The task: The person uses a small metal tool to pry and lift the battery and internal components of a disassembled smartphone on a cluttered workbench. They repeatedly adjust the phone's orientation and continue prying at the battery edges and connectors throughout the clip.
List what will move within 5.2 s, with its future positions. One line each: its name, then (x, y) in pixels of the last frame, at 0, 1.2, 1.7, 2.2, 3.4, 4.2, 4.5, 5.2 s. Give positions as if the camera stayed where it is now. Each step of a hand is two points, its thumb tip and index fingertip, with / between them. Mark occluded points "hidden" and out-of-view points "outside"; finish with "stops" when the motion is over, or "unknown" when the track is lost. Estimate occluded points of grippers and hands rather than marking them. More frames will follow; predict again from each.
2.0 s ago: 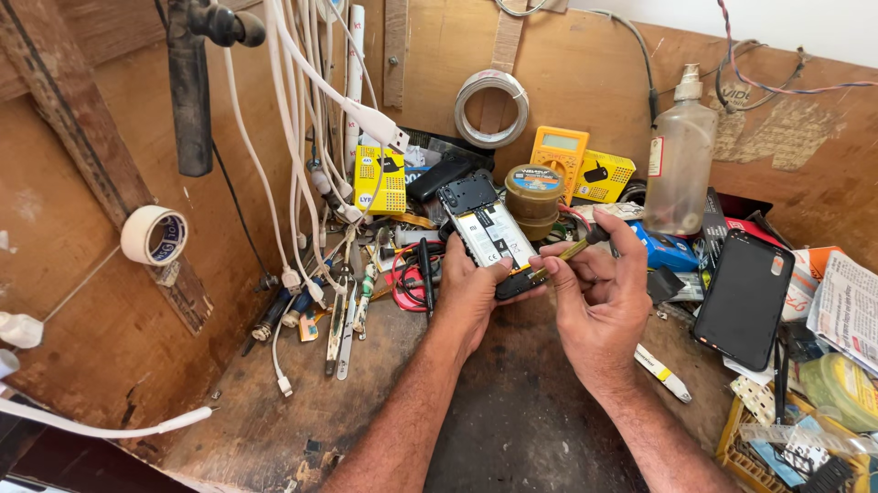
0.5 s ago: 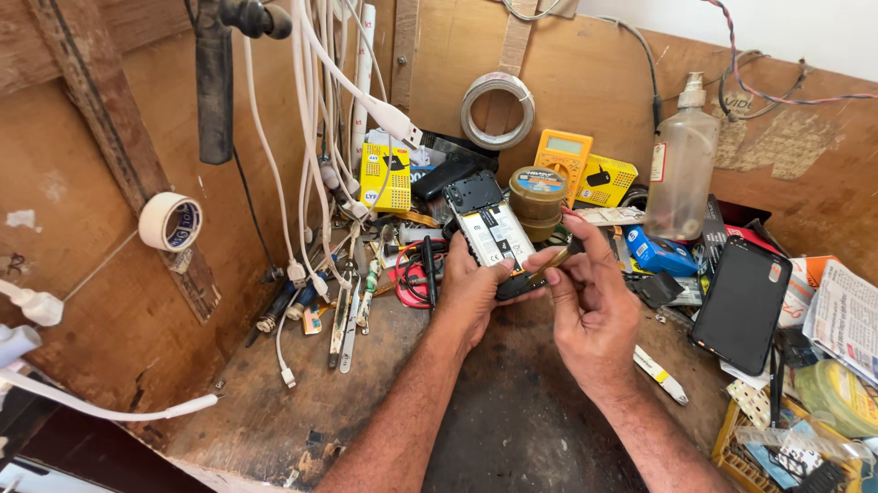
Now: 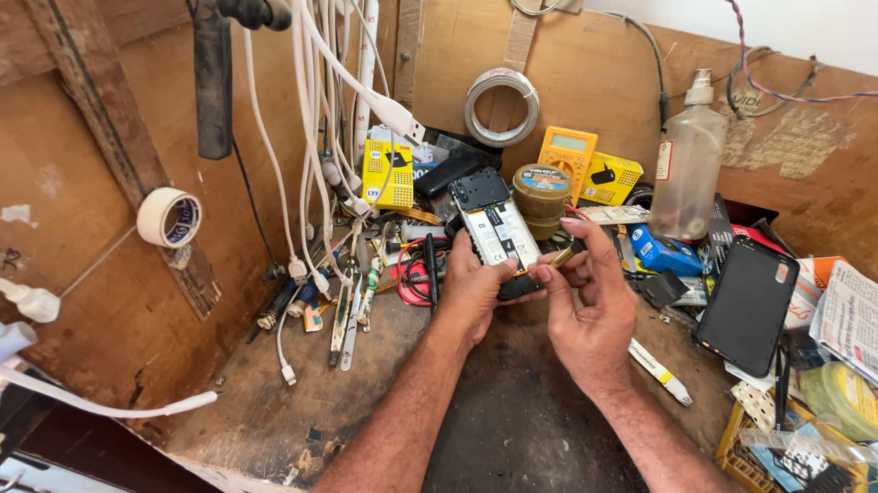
opened smartphone with exposed battery: (498, 233) (617, 219) (648, 211) (641, 189) (608, 259) (599, 264) (587, 267) (565, 276)
small yellow screwdriver with black cap: (557, 260) (737, 252) (758, 242) (762, 201) (767, 301) (739, 302) (725, 322) (691, 330)
left hand: (513, 262)/(496, 226) (638, 253)/(614, 211) (665, 243)/(644, 200) (662, 220)/(640, 181) (628, 302)/(607, 250) (621, 306)/(601, 249) (607, 312)/(587, 254) (586, 320)/(566, 262)
right hand: (545, 269)/(572, 220) (714, 268)/(755, 212) (733, 258)/(767, 204) (748, 209)/(780, 162) (740, 299)/(784, 242) (726, 322)/(769, 255) (731, 317)/(755, 251) (703, 330)/(731, 257)

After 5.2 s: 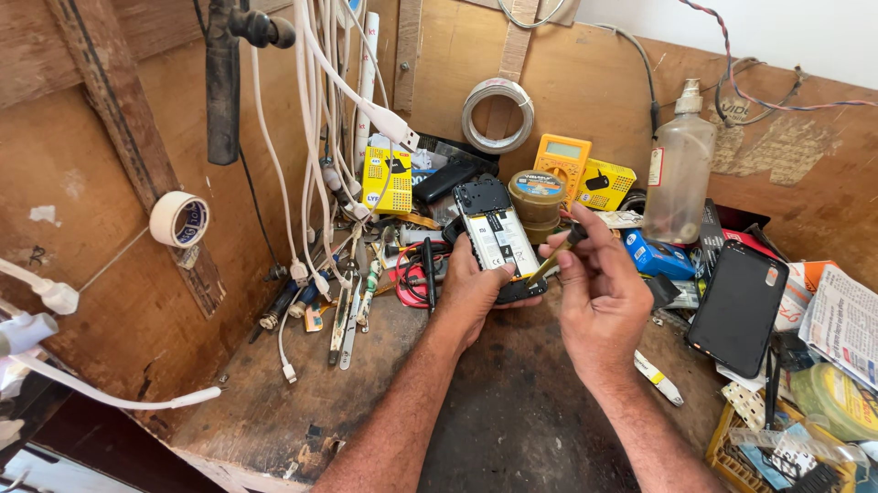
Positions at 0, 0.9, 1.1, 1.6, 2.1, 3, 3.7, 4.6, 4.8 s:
opened smartphone with exposed battery: (499, 238) (489, 241) (489, 241) (491, 248) (481, 245) (491, 249) (506, 241) (533, 250) (537, 250)
small yellow screwdriver with black cap: (554, 255) (559, 255) (576, 253) (595, 277) (784, 279) (852, 281) (608, 254) (610, 295) (612, 297)
left hand: (512, 267)/(502, 229) (502, 270)/(491, 231) (502, 270)/(491, 232) (502, 276)/(493, 239) (492, 276)/(485, 239) (502, 282)/(494, 243) (517, 272)/(508, 234) (547, 279)/(533, 243) (548, 283)/(535, 245)
right hand: (561, 255)/(573, 211) (556, 259)/(590, 209) (575, 257)/(618, 205) (591, 272)/(613, 249) (796, 260)/(803, 261) (817, 264)/(817, 266) (595, 256)/(651, 211) (594, 308)/(597, 299) (598, 308)/(605, 300)

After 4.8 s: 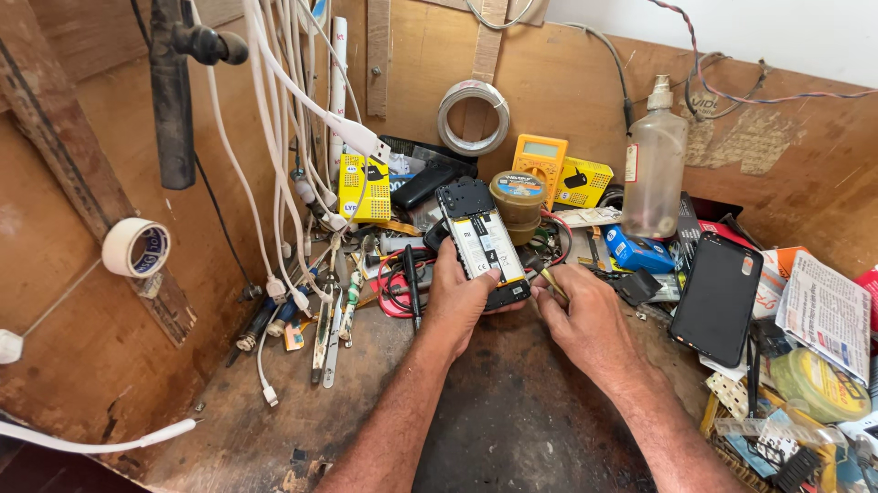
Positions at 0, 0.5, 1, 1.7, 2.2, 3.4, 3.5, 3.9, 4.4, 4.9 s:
opened smartphone with exposed battery: (483, 242) (492, 243) (498, 242) (512, 246) (515, 242) (533, 239) (532, 237) (536, 240) (549, 241) (550, 239)
small yellow screwdriver with black cap: (551, 282) (558, 290) (558, 284) (567, 284) (584, 282) (589, 280) (578, 280) (605, 278) (661, 253) (656, 253)
left hand: (495, 274)/(481, 238) (508, 270)/(492, 231) (511, 275)/(495, 237) (524, 278)/(507, 238) (529, 273)/(514, 236) (542, 273)/(524, 235) (541, 271)/(525, 236) (548, 272)/(532, 235) (565, 269)/(546, 233) (566, 269)/(552, 233)
right hand: (539, 294)/(545, 286) (543, 296)/(555, 294) (542, 290)/(553, 285) (555, 292)/(566, 287) (557, 287)/(559, 289) (569, 284)/(578, 284) (567, 288)/(580, 280) (577, 280)/(589, 274) (658, 247)/(666, 235) (651, 254)/(697, 213)

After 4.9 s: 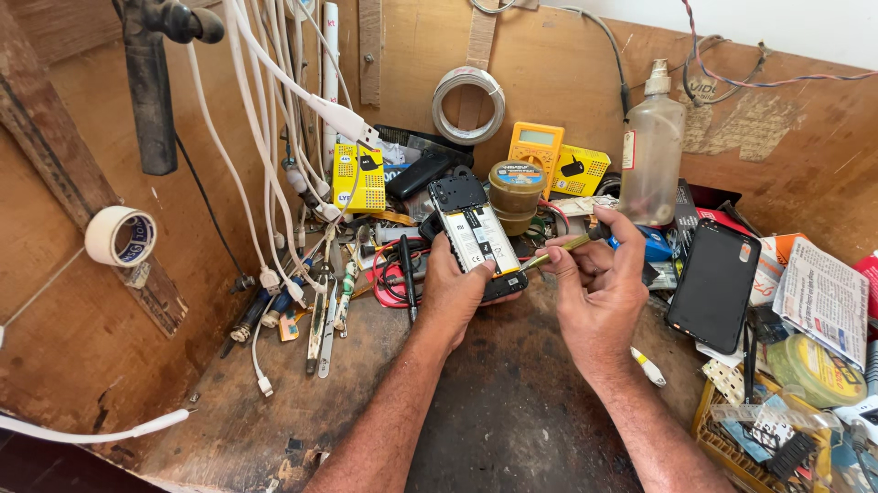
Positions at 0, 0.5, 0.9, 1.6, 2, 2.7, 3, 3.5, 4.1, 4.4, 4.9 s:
opened smartphone with exposed battery: (476, 234) (486, 236) (490, 234) (494, 231) (495, 231) (500, 233) (496, 232) (497, 234) (507, 232) (512, 234) (515, 234)
small yellow screwdriver with black cap: (562, 249) (571, 251) (569, 250) (571, 242) (572, 243) (579, 241) (569, 239) (573, 268) (565, 273) (563, 272) (591, 273)
left hand: (491, 264)/(479, 228) (500, 264)/(488, 232) (504, 262)/(489, 227) (507, 261)/(491, 226) (508, 261)/(492, 227) (513, 261)/(498, 228) (510, 259)/(496, 223) (509, 263)/(496, 233) (518, 264)/(503, 236) stops
right hand: (558, 249)/(599, 209) (565, 252)/(607, 213) (560, 252)/(601, 214) (574, 236)/(603, 195) (577, 234)/(607, 192) (588, 235)/(599, 221) (567, 242)/(597, 191) (546, 266)/(554, 266) (548, 275)/(562, 274) (552, 279)/(566, 276) (568, 275)/(570, 279)

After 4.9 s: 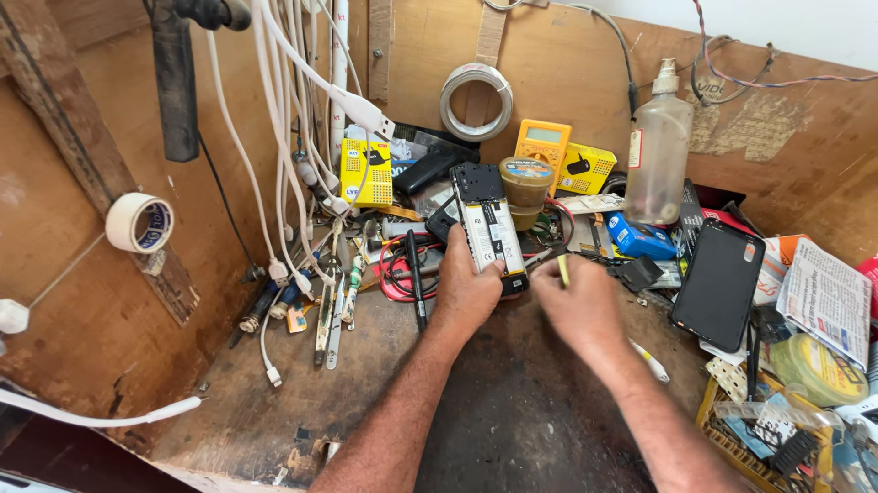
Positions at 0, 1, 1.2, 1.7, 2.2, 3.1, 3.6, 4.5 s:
opened smartphone with exposed battery: (488, 230) (499, 221) (498, 218) (479, 202) (490, 204) (496, 206) (501, 207) (510, 206)
small yellow screwdriver with black cap: (564, 271) (772, 278) (769, 259) (606, 195) (598, 209) (592, 214) (603, 214) (596, 253)
left hand: (498, 262)/(480, 234) (512, 251)/(501, 218) (513, 249)/(501, 217) (505, 227)/(479, 197) (514, 230)/(491, 201) (520, 234)/(497, 200) (524, 238)/(499, 202) (533, 240)/(511, 210)
right hand: (540, 273)/(543, 276) (742, 283)/(760, 287) (738, 262)/(738, 252) (604, 185)/(609, 177) (593, 209)/(639, 168) (581, 217)/(624, 170) (605, 213)/(638, 166) (569, 254)/(582, 254)

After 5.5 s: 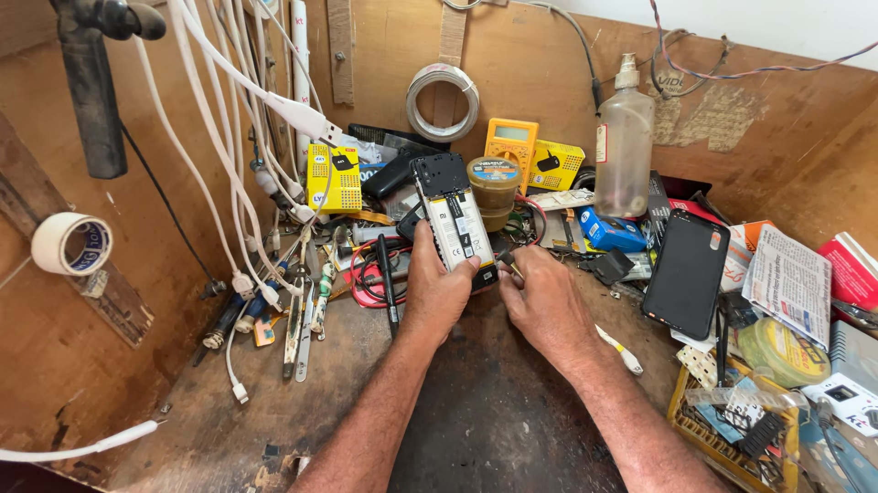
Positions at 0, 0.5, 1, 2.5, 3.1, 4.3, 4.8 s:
opened smartphone with exposed battery: (454, 223) (466, 219) (451, 220) (474, 215) (523, 244) (490, 271) (492, 273)
small yellow screwdriver with black cap: (517, 273) (524, 272) (584, 250) (554, 262) (604, 278) (545, 225) (542, 261)
left hand: (476, 261)/(454, 226) (475, 263)/(452, 221) (476, 255)/(454, 223) (482, 244)/(471, 213) (464, 224)/(465, 209) (482, 243)/(467, 209) (485, 247)/(465, 198)
right hand: (501, 275)/(516, 271) (504, 275)/(514, 276) (568, 243)/(577, 251) (512, 254)/(521, 259) (575, 235)/(582, 256) (557, 237)/(555, 227) (525, 258)/(530, 249)

